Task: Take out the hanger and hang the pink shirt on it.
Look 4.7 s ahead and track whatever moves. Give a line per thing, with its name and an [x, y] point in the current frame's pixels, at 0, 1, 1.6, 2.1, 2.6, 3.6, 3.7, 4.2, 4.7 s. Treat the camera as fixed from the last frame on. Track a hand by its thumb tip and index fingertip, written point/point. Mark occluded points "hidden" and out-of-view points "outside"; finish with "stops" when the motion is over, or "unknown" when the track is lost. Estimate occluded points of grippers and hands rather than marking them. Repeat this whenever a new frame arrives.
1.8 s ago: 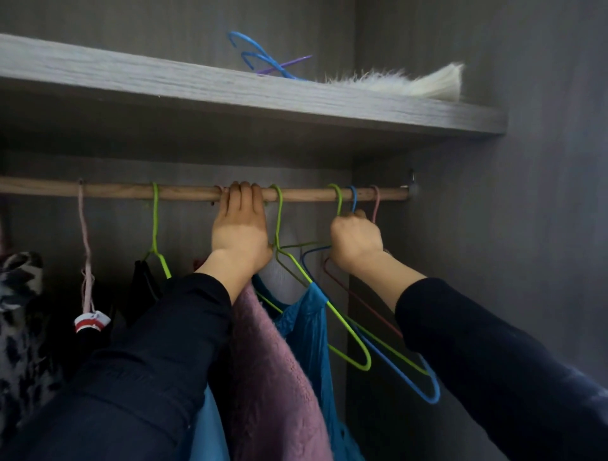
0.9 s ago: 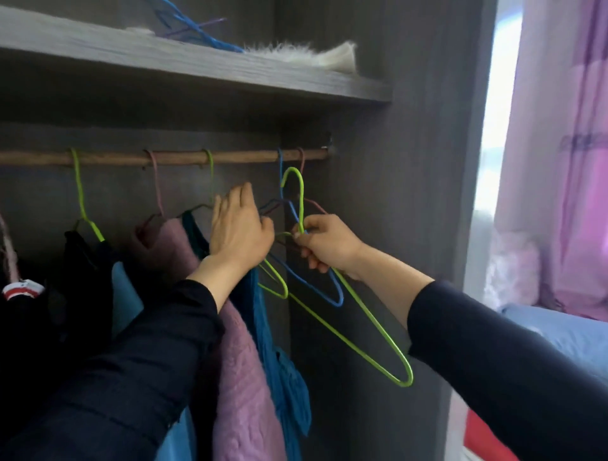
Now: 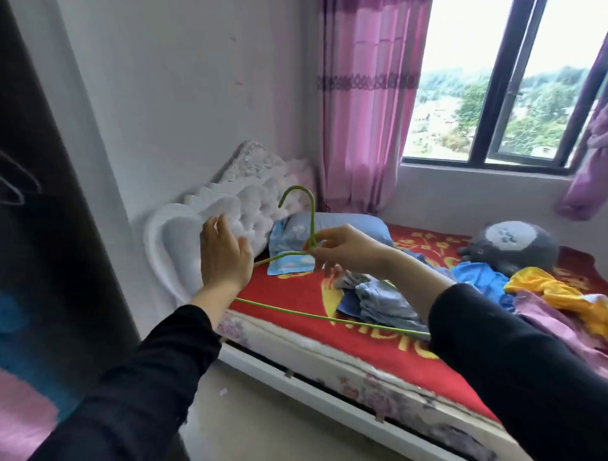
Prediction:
green wire hanger: [318, 278] [593, 302] outside outside outside outside outside outside outside
pink button-up shirt: [561, 328] [561, 328] [561, 328] [561, 328] [570, 321] [598, 238] [602, 230] outside outside
left hand: [238, 236]/[223, 216] [526, 277]/[521, 268] [581, 320]/[570, 312] [559, 338]/[567, 326] [587, 319]/[588, 321] [593, 247]/[566, 222] [593, 232]/[578, 218] [590, 196]/[589, 199] outside
right hand: [309, 251]/[305, 252] [590, 290]/[593, 287] outside outside [597, 338]/[594, 328] outside outside outside [604, 224]/[606, 222]

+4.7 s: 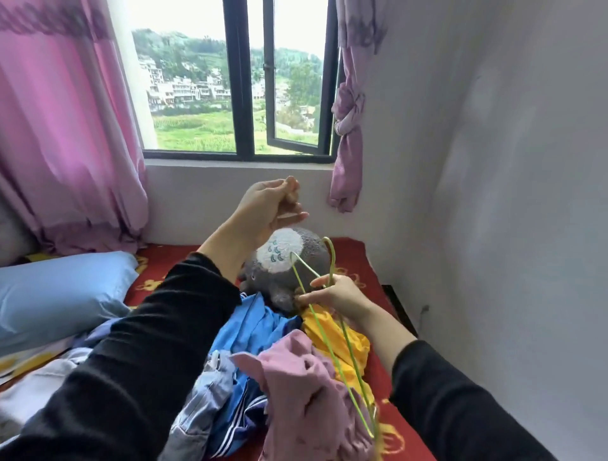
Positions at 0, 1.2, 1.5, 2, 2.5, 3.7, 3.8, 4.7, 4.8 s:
green wire hanger: [334, 328] [323, 442] [313, 452] [306, 432] [320, 286] [345, 286] [347, 294] [318, 332] [317, 326]
pink button-up shirt: [309, 399] [309, 399] [268, 395] [265, 401] [299, 379] [288, 358] [286, 355] stops
left hand: [292, 182]/[300, 190] outside [263, 460]/outside [267, 405]/[269, 412] [261, 310]/[273, 276] [263, 279]/[262, 286] [256, 276]/[256, 286] [258, 293]/[256, 305] [247, 278]/[246, 291]
right hand: [300, 305]/[311, 290] outside outside [309, 420]/[305, 424] [338, 314]/[337, 304] [343, 267]/[342, 270] [349, 280]/[347, 279] [317, 311]/[314, 312] [322, 309]/[318, 309]

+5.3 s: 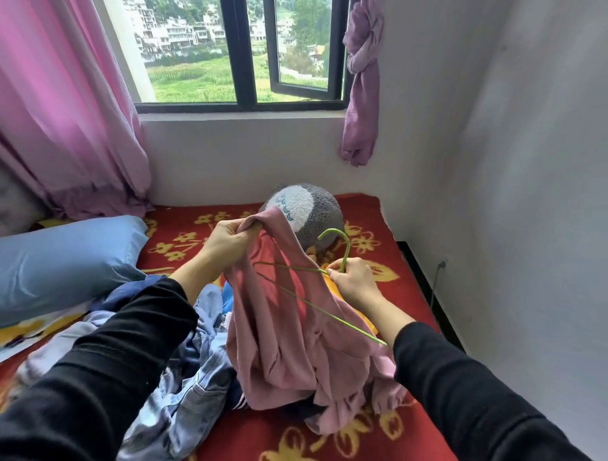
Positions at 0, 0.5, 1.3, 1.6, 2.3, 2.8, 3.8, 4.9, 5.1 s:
green wire hanger: [328, 290] [336, 291] [306, 301] [298, 270] [299, 259] [289, 216] [307, 43] outside hidden
pink button-up shirt: [299, 333] [295, 337] [293, 338] [296, 319] [298, 323] [298, 306] [258, 186] [49, 330] outside
left hand: [262, 223]/[267, 233] [260, 280]/[268, 274] [236, 262]/[249, 266] [219, 249]/[238, 249] [230, 266]/[247, 258] [229, 237]/[252, 218] [142, 54]/[141, 68] outside unknown
right hand: [329, 271]/[324, 273] [320, 261]/[314, 264] [339, 302]/[333, 305] [322, 248]/[329, 250] [348, 253]/[342, 258] [349, 223]/[350, 198] [356, 33]/[358, 58] outside/[9, 107] outside

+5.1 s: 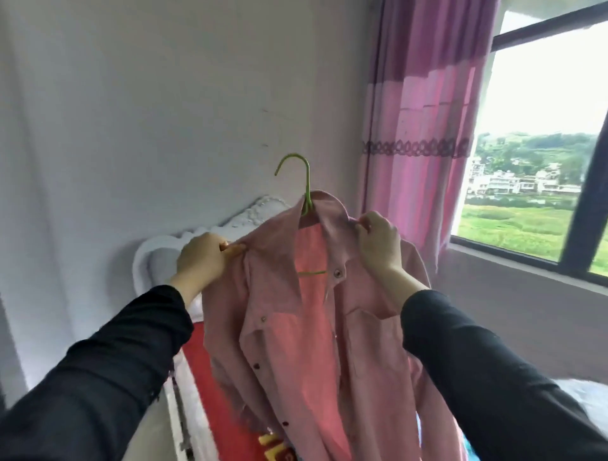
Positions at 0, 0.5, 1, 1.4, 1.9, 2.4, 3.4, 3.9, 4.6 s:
green wire hanger: [310, 242] [50, 243] outside outside outside outside outside outside outside
pink button-up shirt: [323, 337] [44, 342] outside outside outside outside outside outside outside
left hand: [250, 240]/[218, 262] outside outside outside outside outside outside outside outside
right hand: [364, 228]/[361, 230] [107, 217]/[112, 218] outside outside outside outside outside outside outside

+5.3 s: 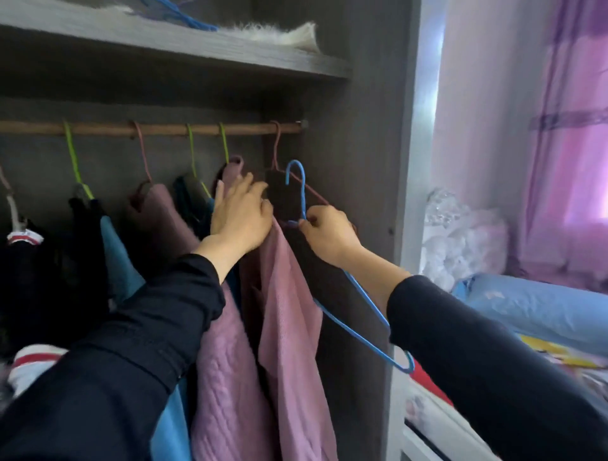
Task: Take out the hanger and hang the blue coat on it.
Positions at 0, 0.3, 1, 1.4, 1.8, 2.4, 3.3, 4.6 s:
blue wire hanger: [323, 271] [428, 366] outside hidden outside outside outside hidden
left hand: [263, 195]/[263, 177] [350, 295]/[338, 263] outside outside outside outside outside outside
right hand: [302, 222]/[309, 234] [423, 319]/[426, 330] unknown

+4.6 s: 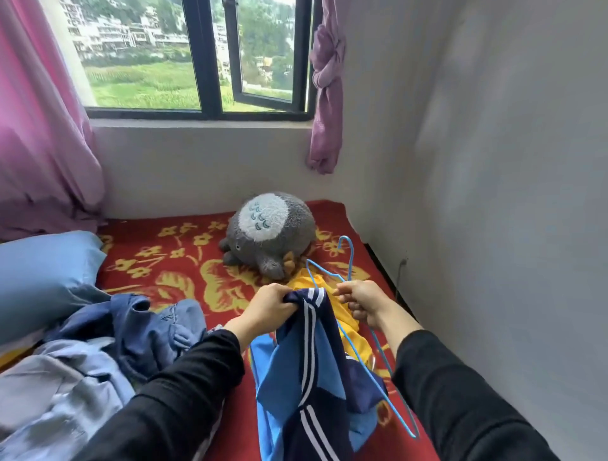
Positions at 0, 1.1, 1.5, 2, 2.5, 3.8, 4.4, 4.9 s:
blue wire hanger: [361, 328] [385, 261] [347, 263] [333, 293] [346, 326] [306, 377] [292, 384] [283, 328]
blue jacket with striped navy sleeves: [309, 380] [286, 283] [295, 343] [291, 358] [282, 362] [284, 385] [287, 382] [291, 366]
left hand: [291, 306]/[285, 312] [196, 202]/[193, 206] [231, 259]/[212, 286] [229, 264]/[223, 275] [214, 268]/[194, 277] [232, 310]/[252, 312] [224, 311]/[256, 310] [202, 288]/[229, 283]
right hand: [338, 292]/[336, 297] [346, 228]/[339, 229] [341, 268]/[339, 274] [338, 256]/[335, 282] [357, 294]/[364, 313] [298, 342]/[294, 347] [290, 338]/[289, 342] [372, 326]/[357, 316]

